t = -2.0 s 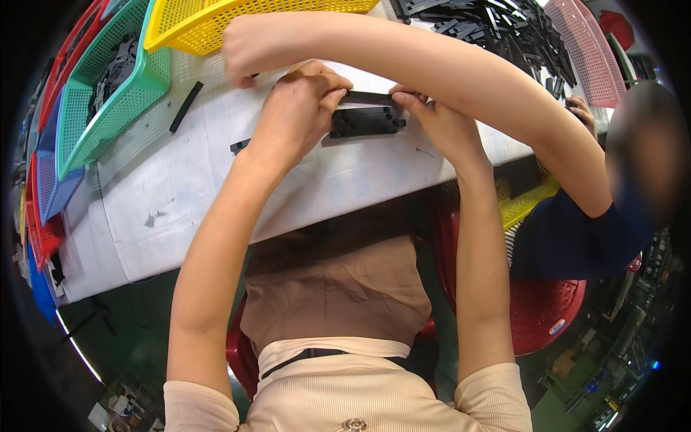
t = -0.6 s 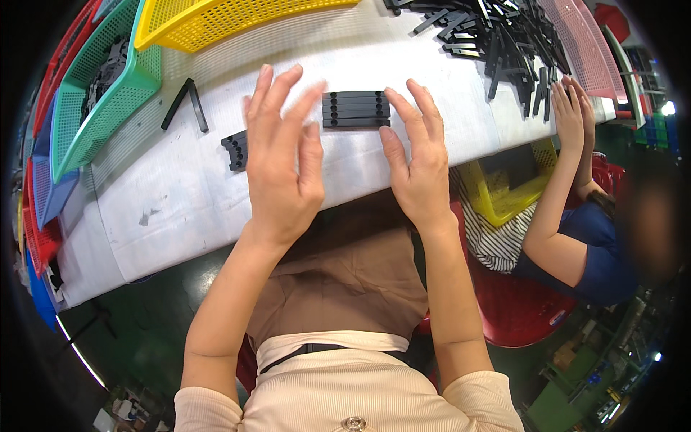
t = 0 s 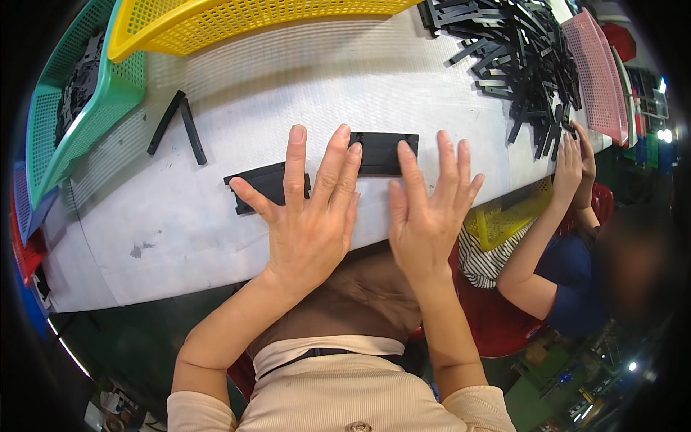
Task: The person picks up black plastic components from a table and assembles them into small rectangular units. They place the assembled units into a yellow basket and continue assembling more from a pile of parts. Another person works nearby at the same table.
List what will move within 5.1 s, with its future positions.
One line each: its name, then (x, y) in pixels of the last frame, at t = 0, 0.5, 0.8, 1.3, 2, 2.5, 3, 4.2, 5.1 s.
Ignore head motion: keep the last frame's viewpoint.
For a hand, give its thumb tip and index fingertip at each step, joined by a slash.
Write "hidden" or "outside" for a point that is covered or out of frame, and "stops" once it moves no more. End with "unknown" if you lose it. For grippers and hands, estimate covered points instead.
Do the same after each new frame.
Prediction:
black plastic strip: (381, 171) (381, 171) (381, 171) (381, 171) (381, 171) (373, 175) hidden (173, 109) (167, 107)
black plastic strip: (382, 154) (382, 154) (353, 154) (351, 150) (351, 150) (351, 150) (351, 150) (351, 150) (211, 115)
left hand: (348, 194)/(352, 152) (343, 194)/(333, 150) (333, 191)/(329, 155) (294, 172)/(299, 169) (323, 180)/(329, 174) (345, 184)/(352, 174) (293, 173)/(286, 166) (182, 124)/(171, 113) (189, 142)/(182, 132)
right hand: (384, 185)/(394, 149) (418, 180)/(429, 159) (404, 173)/(413, 152) (419, 180)/(418, 166) (410, 189)/(418, 171) (412, 193)/(416, 179) (432, 190)/(433, 177) (392, 179)/(386, 158) (414, 180)/(416, 161)

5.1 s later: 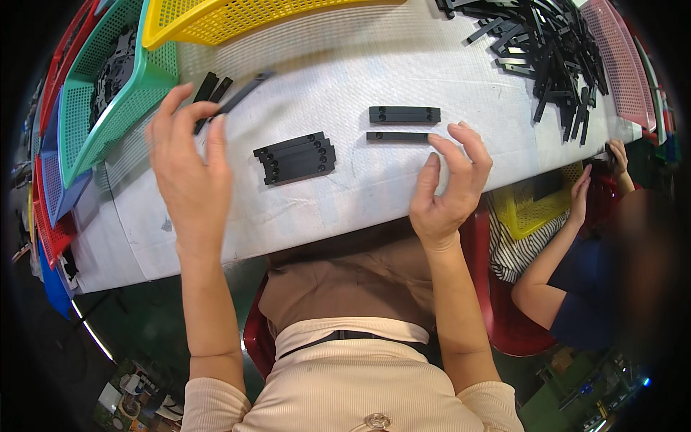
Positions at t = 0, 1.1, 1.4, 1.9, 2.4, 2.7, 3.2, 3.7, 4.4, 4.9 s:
set of black plastic strips: (404, 117) (305, 110) (290, 127) (288, 126) (291, 127) (288, 131) (374, 109) (459, 102) stops
stack of black plastic strips: (295, 159) (295, 159) (295, 159) (298, 161) (298, 163) (298, 161) (376, 137) (458, 127) stops
black plastic strip: (238, 98) (200, 118) stops
left hand: (218, 123)/(211, 115) (233, 175)/(233, 153) (230, 163)/(231, 128) (213, 136)/(237, 88) (175, 174)/(201, 129) (173, 169)/(199, 129) (181, 166)/(202, 128) (348, 134)/(343, 76) (437, 143)/(402, 77) (434, 135)/(410, 71)
right hand: (437, 158)/(436, 137) (329, 121)/(326, 95) (342, 97)/(343, 56) (328, 108)/(340, 65) (332, 186)/(325, 96) (320, 179)/(273, 104) (390, 161)/(375, 82) (501, 123)/(552, 85) (471, 168)/(522, 127) (469, 159)/(524, 119)

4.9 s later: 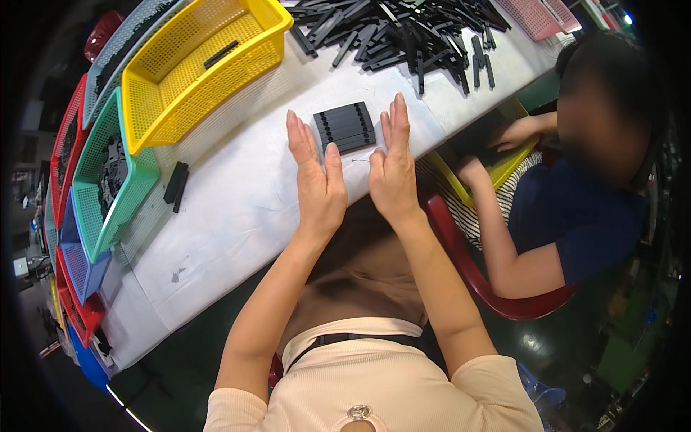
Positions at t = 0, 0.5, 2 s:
set of black plastic strips: (341, 114) (343, 115) (345, 130)
stack of black plastic strips: (347, 133) (349, 129) (351, 148)
left hand: (330, 149)/(291, 113) (348, 137)/(305, 105) (281, 236)/(277, 200)
right hand: (375, 154)/(398, 98) (374, 136)/(383, 77) (425, 325)/(436, 287)

